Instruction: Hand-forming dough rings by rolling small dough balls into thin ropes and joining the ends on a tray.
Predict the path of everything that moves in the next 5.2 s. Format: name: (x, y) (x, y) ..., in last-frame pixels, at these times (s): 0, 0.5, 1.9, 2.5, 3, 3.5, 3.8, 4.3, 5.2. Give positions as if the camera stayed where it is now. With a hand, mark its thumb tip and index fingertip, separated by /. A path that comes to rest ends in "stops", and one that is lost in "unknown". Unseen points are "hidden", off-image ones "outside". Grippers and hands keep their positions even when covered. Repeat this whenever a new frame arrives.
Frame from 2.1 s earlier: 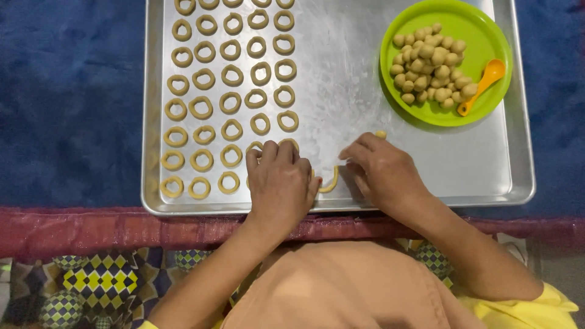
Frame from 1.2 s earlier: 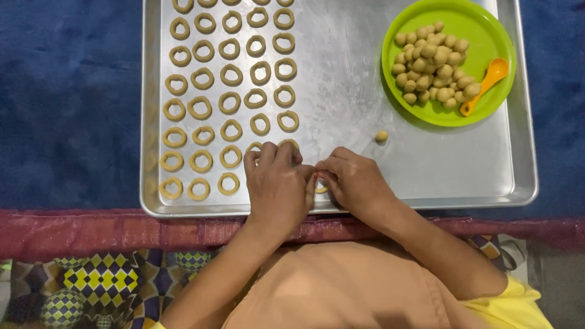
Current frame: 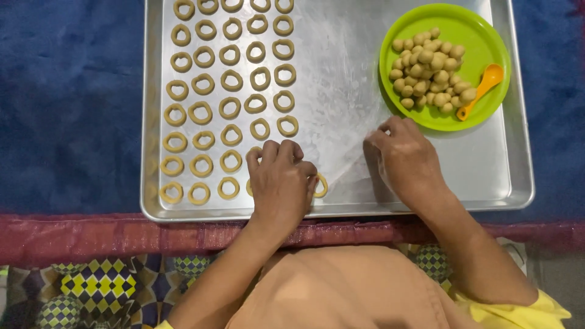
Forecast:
small dough piece: (385, 133) hidden (324, 150) (327, 144) (332, 140) (335, 141) (329, 138) (342, 147) (335, 146)
left hand: (311, 178)/(310, 175) (277, 70)/(344, 33) (269, 92)/(350, 62) (271, 93)/(350, 70) (273, 91)/(350, 72) (273, 92)/(351, 75) (274, 93)/(353, 74) (276, 93)/(364, 74) (281, 93)/(361, 78)
right hand: (379, 145)/(372, 145) (321, 162)/(327, 135) (345, 220)/(320, 138) (320, 205)/(322, 125) (320, 195)/(329, 113) (323, 191)/(330, 112) (324, 206)/(327, 120) (339, 190)/(346, 101) (312, 230)/(306, 155)

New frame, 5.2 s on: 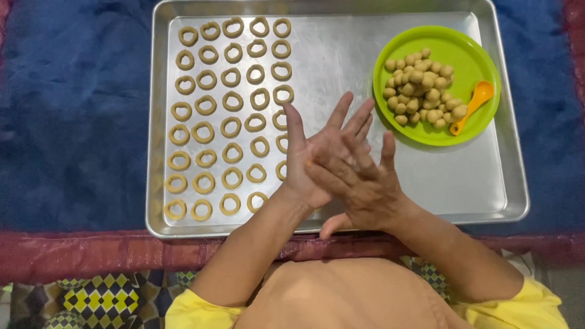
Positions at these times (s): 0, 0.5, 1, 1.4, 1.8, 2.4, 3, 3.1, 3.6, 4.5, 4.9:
small dough piece: (331, 154) (327, 153) (325, 146) (318, 152) (317, 151) (316, 150) (366, 127) (366, 125) (316, 171) (313, 170) (312, 165)
left hand: (281, 107)/(353, 94) (282, 111)/(353, 95) (280, 108)/(353, 93) (284, 111)/(354, 98) (283, 111)/(354, 97) (283, 109)/(355, 93) (354, 127)/(370, 121) (364, 134)/(368, 126) (306, 159)/(303, 156) stops
right hand: (312, 236)/(305, 164) (322, 215)/(325, 129) (323, 207)/(324, 124) (325, 222)/(318, 138) (319, 233)/(305, 160) (326, 214)/(317, 136) (358, 128)/(358, 120) (365, 119)/(360, 107) (331, 177)/(332, 172) (322, 159)/(328, 157) (322, 153)/(322, 153)

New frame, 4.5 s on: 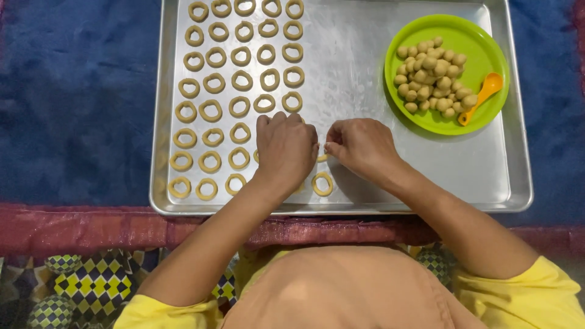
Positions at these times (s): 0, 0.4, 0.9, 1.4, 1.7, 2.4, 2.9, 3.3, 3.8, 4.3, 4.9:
small dough piece: hidden hidden hidden hidden (427, 50) (333, 113) hidden hidden hidden (347, 108) (348, 109)
left hand: (312, 143)/(309, 142) (314, 144)/(312, 142) (312, 145)/(309, 145) (313, 105)/(311, 83) (300, 43)/(340, 29) (272, 67)/(342, 45) (272, 74)/(344, 45) (268, 75)/(339, 48) (270, 75)/(337, 48) (279, 69)/(357, 52) (278, 70)/(356, 50)
right hand: (330, 147)/(335, 145) (329, 141)/(330, 141) (326, 140)/(326, 138) (428, 67)/(421, 45) (420, 62)/(428, 44) (330, 174)/(334, 92) (327, 186)/(327, 104) (329, 179)/(323, 100) (319, 184)/(314, 109) (343, 158)/(344, 78) (340, 157)/(346, 82)

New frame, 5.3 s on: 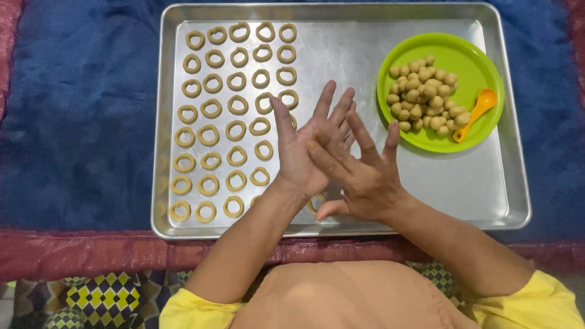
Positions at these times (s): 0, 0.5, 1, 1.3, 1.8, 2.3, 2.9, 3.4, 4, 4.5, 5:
small dough piece: (328, 139) (317, 140) (316, 140) (315, 140) (307, 149) (300, 158) (301, 143) (323, 152) (329, 154) (340, 138) (319, 137)
left hand: (271, 104)/(337, 82) (273, 107)/(343, 88) (272, 105)/(341, 87) (274, 104)/(342, 88) (269, 104)/(341, 87) (272, 101)/(335, 90) (270, 107)/(342, 90) (278, 105)/(348, 94) (278, 102)/(352, 89) (343, 114)/(355, 105) (326, 128)/(320, 122)
right hand: (311, 215)/(307, 143) (317, 207)/(320, 128) (318, 223)/(303, 149) (316, 202)/(313, 129) (314, 221)/(300, 152) (314, 241)/(297, 167) (312, 222)/(301, 149) (321, 205)/(319, 125) (344, 180)/(335, 105) (348, 111)/(349, 99) (327, 158)/(328, 141)

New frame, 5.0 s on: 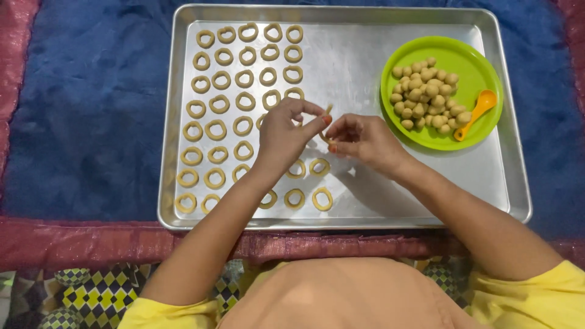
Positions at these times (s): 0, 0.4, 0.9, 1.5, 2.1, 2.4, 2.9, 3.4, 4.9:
small dough piece: (324, 128) (320, 150) (320, 141) (321, 141) (318, 140) hidden hidden hidden hidden
small dough piece: hidden hidden hidden hidden hidden (409, 111) hidden hidden (325, 138)
left hand: (329, 122)/(322, 116) (310, 140)/(302, 134) (312, 134)/(311, 132) (315, 136)/(315, 132) (313, 86)/(301, 57) (310, 81)/(335, 65) (275, 97)/(338, 73) (275, 101)/(337, 73) (280, 105)/(350, 84)
right hand: (329, 152)/(330, 136) (330, 149)/(326, 136) (326, 139)/(330, 137) (324, 133)/(326, 132) (424, 117)/(410, 99) (413, 118)/(418, 100) (320, 225)/(314, 155) (318, 219)/(315, 152) (322, 205)/(326, 130)

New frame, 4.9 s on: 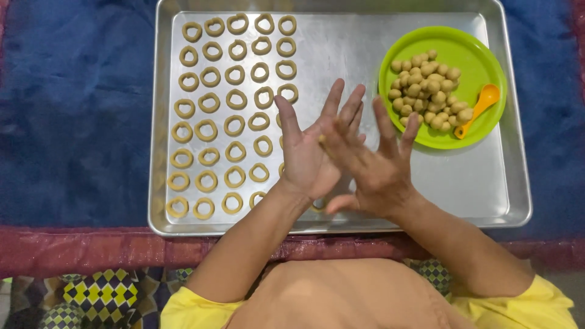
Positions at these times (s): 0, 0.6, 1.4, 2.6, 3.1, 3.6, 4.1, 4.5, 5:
small dough piece: (322, 139) (326, 148) (334, 147) hidden hidden (322, 143) (332, 139) (350, 83) (313, 116)
left hand: (273, 104)/(348, 81) (279, 102)/(348, 85) (279, 100)/(351, 84) (278, 100)/(352, 84) (277, 102)/(348, 83) (282, 103)/(353, 86) (292, 98)/(360, 85) (345, 100)/(351, 99) (307, 114)/(299, 116)
right hand: (319, 208)/(323, 130) (322, 210)/(323, 132) (327, 197)/(324, 123) (323, 201)/(322, 120) (319, 209)/(315, 136) (319, 209)/(323, 127) (328, 150)/(328, 128) (359, 89)/(341, 74) (323, 130)/(324, 121)

